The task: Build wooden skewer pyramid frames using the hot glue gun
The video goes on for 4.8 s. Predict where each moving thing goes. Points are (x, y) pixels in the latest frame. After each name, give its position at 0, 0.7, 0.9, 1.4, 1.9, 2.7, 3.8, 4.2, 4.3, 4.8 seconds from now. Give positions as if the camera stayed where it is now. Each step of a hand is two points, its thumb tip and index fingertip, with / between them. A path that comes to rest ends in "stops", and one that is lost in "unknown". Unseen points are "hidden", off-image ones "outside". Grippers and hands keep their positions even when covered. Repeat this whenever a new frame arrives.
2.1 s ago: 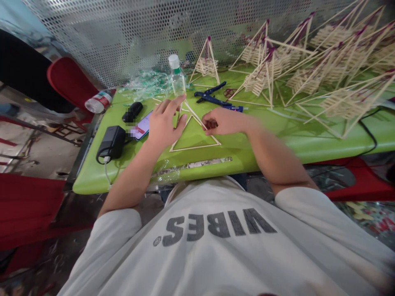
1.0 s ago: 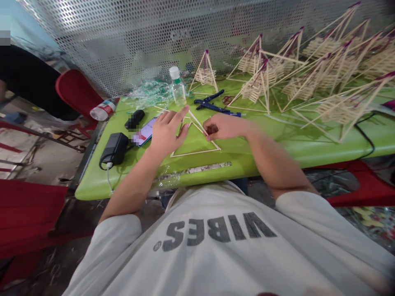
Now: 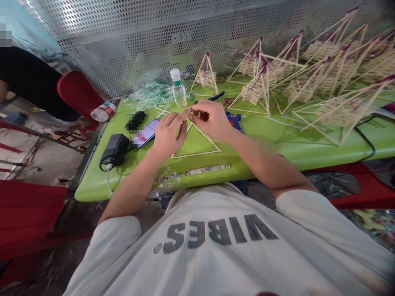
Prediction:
right hand: (185, 115)/(188, 116) (189, 116)/(190, 120) (192, 118)/(191, 121) (192, 119)/(188, 119) (192, 119)/(192, 121) (192, 121)/(192, 122) (194, 122)/(192, 122) (212, 97)/(218, 102) (215, 105)/(226, 109) (191, 118)/(188, 113)

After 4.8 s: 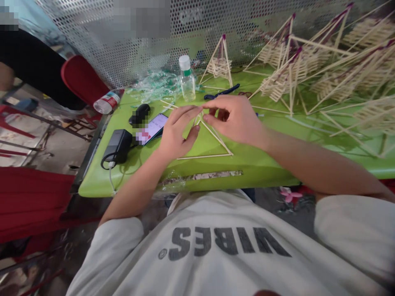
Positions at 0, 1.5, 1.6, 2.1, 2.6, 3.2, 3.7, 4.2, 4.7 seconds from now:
bunch of three wooden skewers: (207, 121) (205, 121) (206, 121) (206, 120) (207, 121) (208, 120) (208, 125) (210, 128) (210, 129)
left hand: (197, 126)/(205, 108) (195, 121)/(201, 108) (195, 121)/(201, 108) (195, 122)/(201, 108) (195, 122)/(201, 109) (198, 121)/(202, 109) (204, 113)/(203, 112) (204, 117)/(207, 112) (204, 117)/(208, 114)
right hand: (202, 118)/(198, 112) (197, 117)/(197, 114) (197, 118)/(197, 114) (199, 119)/(196, 115) (199, 121)/(197, 114) (198, 123)/(199, 112) (196, 129)/(204, 110) (203, 122)/(209, 117) (209, 132)/(210, 128)

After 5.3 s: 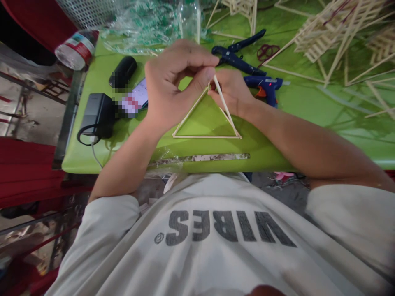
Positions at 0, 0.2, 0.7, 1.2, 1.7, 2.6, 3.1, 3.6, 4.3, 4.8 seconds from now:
bunch of three wooden skewers: (222, 95) (222, 96) (222, 96) (222, 97) (223, 97) (222, 97) (222, 96) (221, 92) (220, 91) (218, 86)
left hand: (215, 74)/(218, 64) (212, 75)/(212, 66) (208, 83)/(215, 65) (208, 82)/(212, 68) (213, 81)/(213, 68) (212, 81)/(214, 69) (212, 78)/(214, 70) (208, 79)/(216, 67) (205, 78)/(215, 64) (208, 80)/(219, 62)
right hand: (209, 93)/(212, 93) (209, 94)/(209, 93) (207, 94)/(207, 94) (209, 94)/(205, 88) (211, 94)/(205, 93) (208, 95)/(207, 95) (204, 93)/(207, 94) (207, 88)/(209, 91) (230, 64)/(227, 77) (201, 93)/(216, 91)

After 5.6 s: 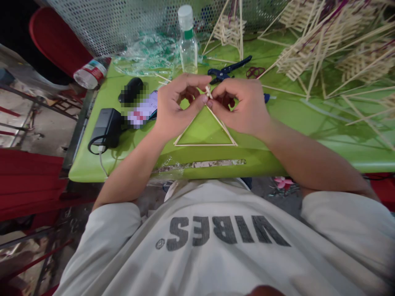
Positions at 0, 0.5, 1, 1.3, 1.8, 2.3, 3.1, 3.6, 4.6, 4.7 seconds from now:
bunch of three wooden skewers: (212, 100) (212, 101) (212, 101) (210, 99) (210, 100) (206, 100) (200, 104) (202, 102) stops
left hand: (204, 104)/(209, 79) (206, 101)/(210, 84) (203, 98)/(210, 84) (202, 96)/(209, 81) (203, 98)/(211, 78) (203, 101)/(207, 74) (172, 135)/(172, 136) (175, 146)/(170, 143) stops
right hand: (200, 105)/(213, 107) (201, 109)/(212, 106) (202, 109)/(212, 105) (204, 111)/(212, 107) (200, 114)/(212, 107) (195, 107)/(207, 89) (200, 97)/(207, 89) (198, 99)/(207, 88) (205, 95)/(209, 89) (206, 95)/(209, 89)

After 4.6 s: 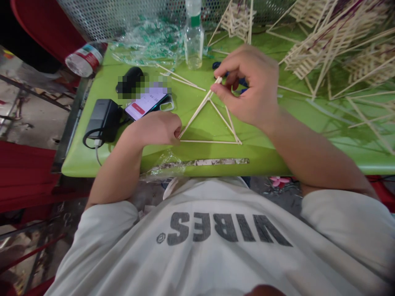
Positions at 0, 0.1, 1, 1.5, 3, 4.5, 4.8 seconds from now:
bunch of three wooden skewers: (209, 96) (208, 96) (210, 95) (212, 94) (293, 17) (272, 26) (272, 25)
left hand: (174, 141)/(171, 139) (174, 140)/(170, 140) (182, 131)/(182, 128) (184, 116)/(191, 116) (204, 102)/(203, 103) (226, 88)/(216, 95) (230, 95)/(219, 102)
right hand: (213, 89)/(218, 82) (214, 89)/(218, 82) (220, 86)/(220, 80) (224, 82)/(223, 72) outside outside/(337, 7) outside

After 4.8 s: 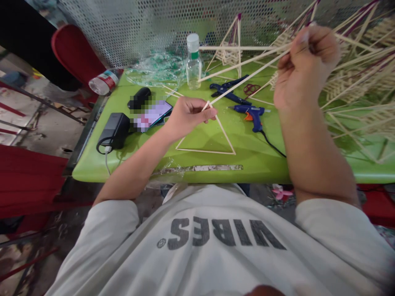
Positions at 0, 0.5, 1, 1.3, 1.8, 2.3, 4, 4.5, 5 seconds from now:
wooden skewer triangle frame: (207, 135) (207, 135) (206, 133) (206, 132) (205, 133) (206, 133) (208, 133) (198, 111) hidden
bunch of three wooden skewers: (253, 60) (254, 57) (229, 75) (217, 112) (213, 113) (207, 116) stops
left hand: (221, 110)/(214, 116) (221, 110)/(213, 117) (217, 108)/(210, 114) (214, 109)/(208, 114) (214, 120)/(209, 115) (206, 112)/(207, 106) (213, 109)/(210, 108) (166, 76)/(172, 80) unknown
right hand: (298, 34)/(302, 42) (297, 33)/(300, 42) (250, 49)/(257, 57) (222, 98)/(231, 102) (204, 127)/(217, 128) (208, 121)/(217, 128) (206, 122)/(214, 125) (245, 103)/(235, 110) (197, 144)/(194, 138)

